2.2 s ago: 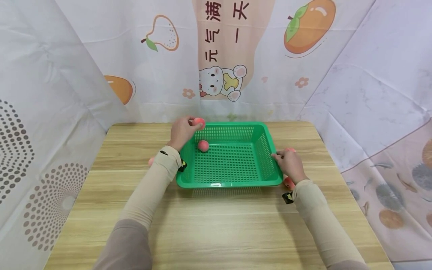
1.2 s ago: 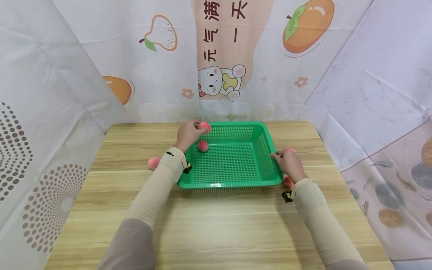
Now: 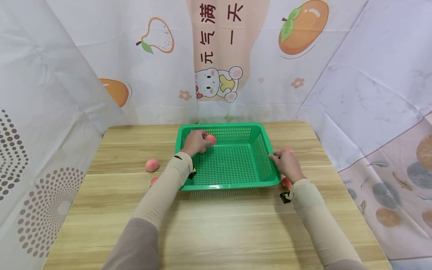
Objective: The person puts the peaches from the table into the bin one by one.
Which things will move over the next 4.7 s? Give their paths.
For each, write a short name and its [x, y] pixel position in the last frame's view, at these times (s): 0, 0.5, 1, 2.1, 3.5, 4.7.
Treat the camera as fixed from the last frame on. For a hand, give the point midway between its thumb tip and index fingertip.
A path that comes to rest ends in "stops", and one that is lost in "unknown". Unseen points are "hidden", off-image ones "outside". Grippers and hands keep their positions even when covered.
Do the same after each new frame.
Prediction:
left hand: [214, 140] [215, 142] [217, 144] [217, 144] [213, 134] [202, 126]

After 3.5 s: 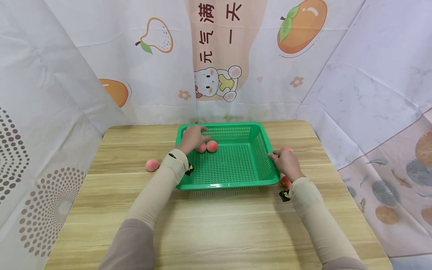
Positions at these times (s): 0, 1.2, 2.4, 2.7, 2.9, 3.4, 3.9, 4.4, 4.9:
left hand: [213, 133] [202, 126] [179, 126] [174, 129] [171, 132] [167, 141] [164, 146] [161, 151] [155, 157]

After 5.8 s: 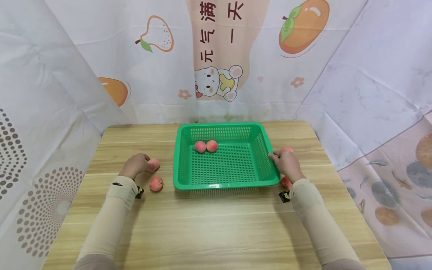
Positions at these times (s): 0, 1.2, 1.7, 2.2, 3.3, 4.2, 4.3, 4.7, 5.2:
pink peach: [153, 165] [152, 164] [152, 164] [152, 164] [153, 162] [150, 144] [150, 142] [152, 136] [154, 129]
left hand: [154, 164] [154, 163] [154, 164] [154, 164] [156, 161] [152, 142] [152, 140] [153, 134] [154, 126]

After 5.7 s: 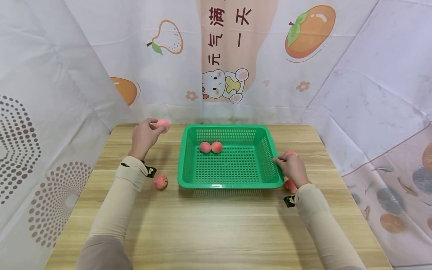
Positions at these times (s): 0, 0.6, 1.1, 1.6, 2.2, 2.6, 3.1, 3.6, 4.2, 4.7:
pink peach: [163, 126] [169, 122] [176, 119] [185, 118] [192, 122] [198, 125] [202, 129] [204, 133] [208, 141] [208, 152]
left hand: [162, 123] [168, 119] [176, 117] [186, 116] [194, 121] [200, 124] [204, 128] [208, 134] [212, 139] [213, 151]

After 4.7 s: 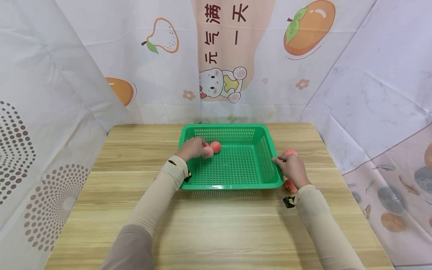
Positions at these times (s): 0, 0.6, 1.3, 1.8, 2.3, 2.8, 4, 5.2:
pink peach: [207, 152] [205, 159] stops
left hand: [212, 151] [206, 159] [205, 159] [205, 158] [208, 157] [210, 149] [199, 142] [180, 145]

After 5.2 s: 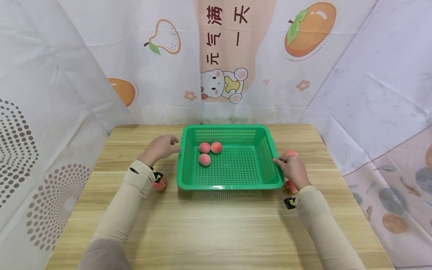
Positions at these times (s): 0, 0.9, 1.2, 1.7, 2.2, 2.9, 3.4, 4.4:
left hand: [181, 145] [170, 156] [168, 161] [167, 169] [165, 173] [165, 177] [166, 180] [161, 181]

